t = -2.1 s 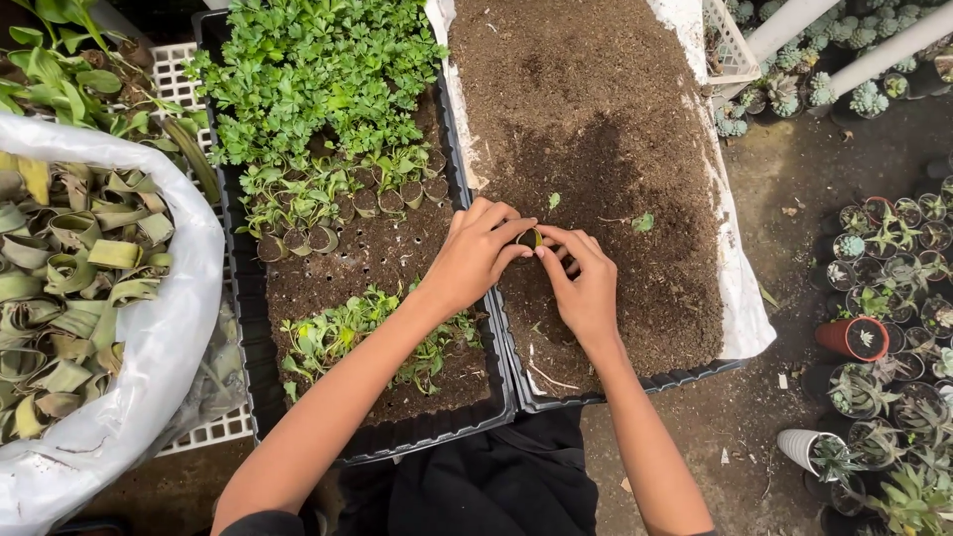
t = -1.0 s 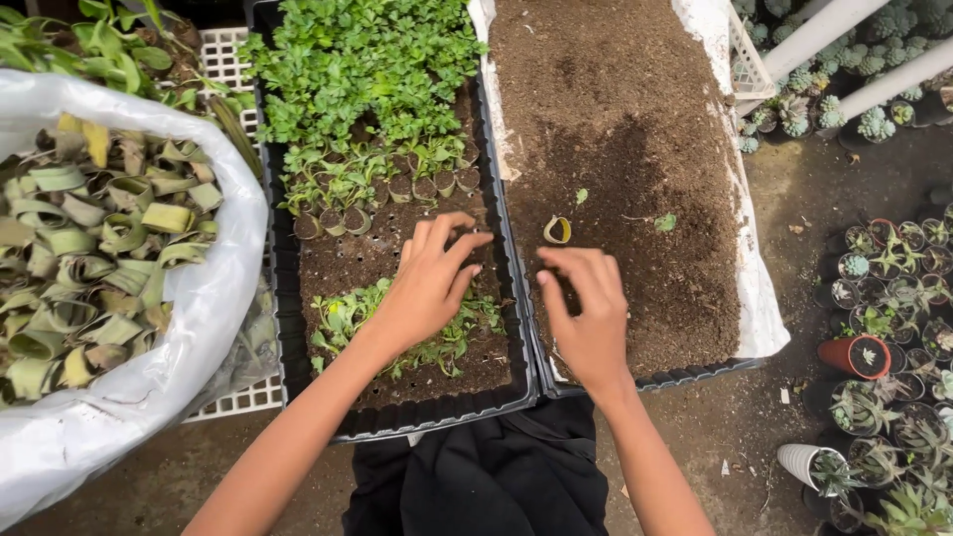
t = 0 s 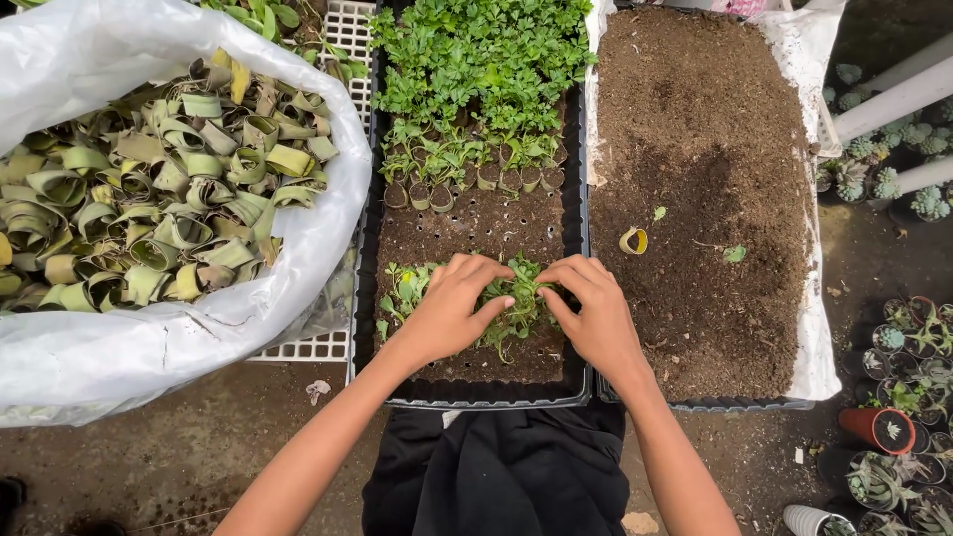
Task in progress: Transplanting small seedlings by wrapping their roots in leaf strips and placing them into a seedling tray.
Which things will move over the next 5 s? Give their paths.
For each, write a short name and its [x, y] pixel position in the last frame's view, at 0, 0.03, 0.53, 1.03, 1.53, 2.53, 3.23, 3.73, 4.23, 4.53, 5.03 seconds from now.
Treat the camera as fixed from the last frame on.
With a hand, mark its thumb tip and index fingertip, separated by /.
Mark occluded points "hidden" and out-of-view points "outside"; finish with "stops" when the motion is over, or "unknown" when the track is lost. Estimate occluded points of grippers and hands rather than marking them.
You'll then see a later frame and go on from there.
small green seedling: [521, 290] [521, 290] [530, 293] [543, 294] [544, 296] [543, 295] [546, 309] [545, 311] [552, 307] [551, 312] [575, 308]
left hand: [505, 298]/[514, 277] [509, 299]/[518, 276] [523, 294]/[534, 273] [522, 301]/[541, 271] [542, 307]/[550, 270] [534, 309]/[543, 262] [532, 331]/[529, 276] [533, 325]/[536, 274] [538, 319]/[551, 278] [525, 308]/[539, 274] [503, 300]/[509, 293]
right hand: [544, 288]/[533, 284] [544, 288]/[534, 283] [552, 310]/[556, 306] [555, 311]/[555, 313] [551, 323]/[548, 320] [550, 314]/[548, 318] [556, 317]/[548, 319] [548, 329]/[537, 327] [552, 321]/[529, 317] [568, 323]/[545, 338] [594, 325]/[567, 337]

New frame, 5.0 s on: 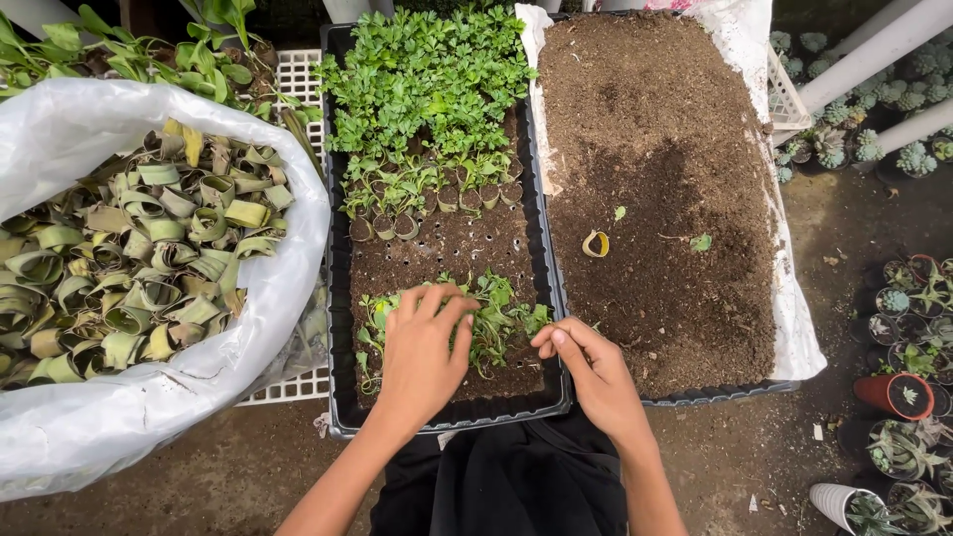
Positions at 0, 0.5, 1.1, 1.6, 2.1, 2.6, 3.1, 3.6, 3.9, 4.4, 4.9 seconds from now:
small green seedling: [536, 319] [531, 321] [569, 253] [615, 211] [602, 217] [599, 218] [604, 223] stops
left hand: [467, 320]/[474, 312] [530, 335]/[549, 341] [577, 267]/[585, 255] [610, 222]/[618, 213] [602, 227]/[606, 220] [596, 226]/[597, 222] [603, 228]/[602, 227] [603, 230]/[601, 226] [604, 229]/[602, 225] [601, 228]/[603, 226] [592, 230]/[606, 227]
right hand: [555, 334]/[533, 348] [538, 366]/[527, 379] [594, 339]/[585, 330] [635, 294]/[633, 275] [617, 302]/[620, 274] [629, 270]/[621, 250] [597, 287]/[603, 262] [605, 290]/[599, 273] [620, 256]/[617, 237] [625, 252]/[625, 224] [591, 269]/[602, 239]

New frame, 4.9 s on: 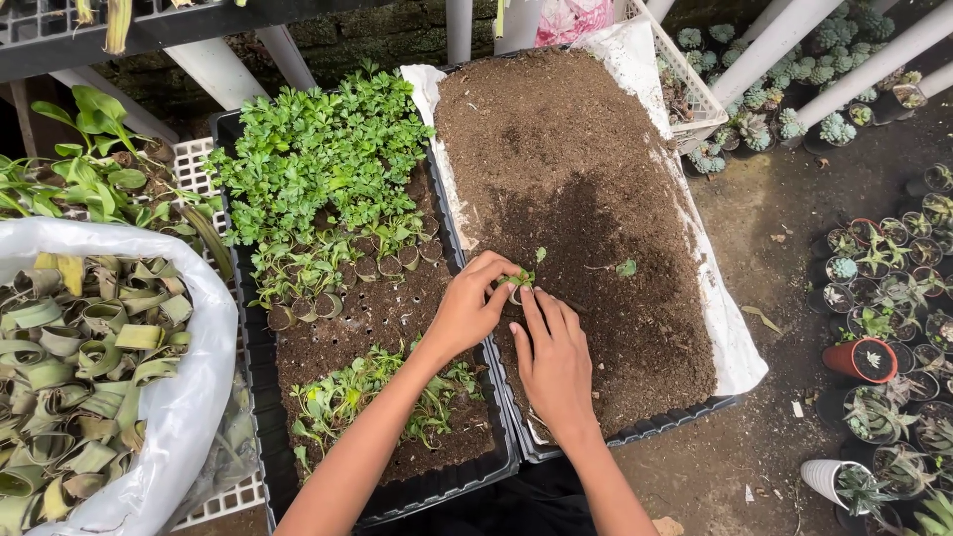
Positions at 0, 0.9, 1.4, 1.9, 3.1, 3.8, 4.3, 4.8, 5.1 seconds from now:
left hand: [510, 283]/[524, 278] [520, 298]/[519, 271] [526, 284]/[529, 276] [520, 282]/[524, 281] [515, 272]/[525, 272] [532, 299]/[529, 271] [527, 287]/[528, 271] [525, 284]/[527, 271] [523, 279]/[528, 273]
right hand: [515, 325]/[522, 290] [528, 334]/[535, 299] [528, 344]/[537, 312] [545, 324]/[537, 311] [513, 334]/[526, 296] [532, 340]/[538, 313] [542, 310]/[536, 296] [543, 321]/[549, 286] [515, 328]/[530, 290]

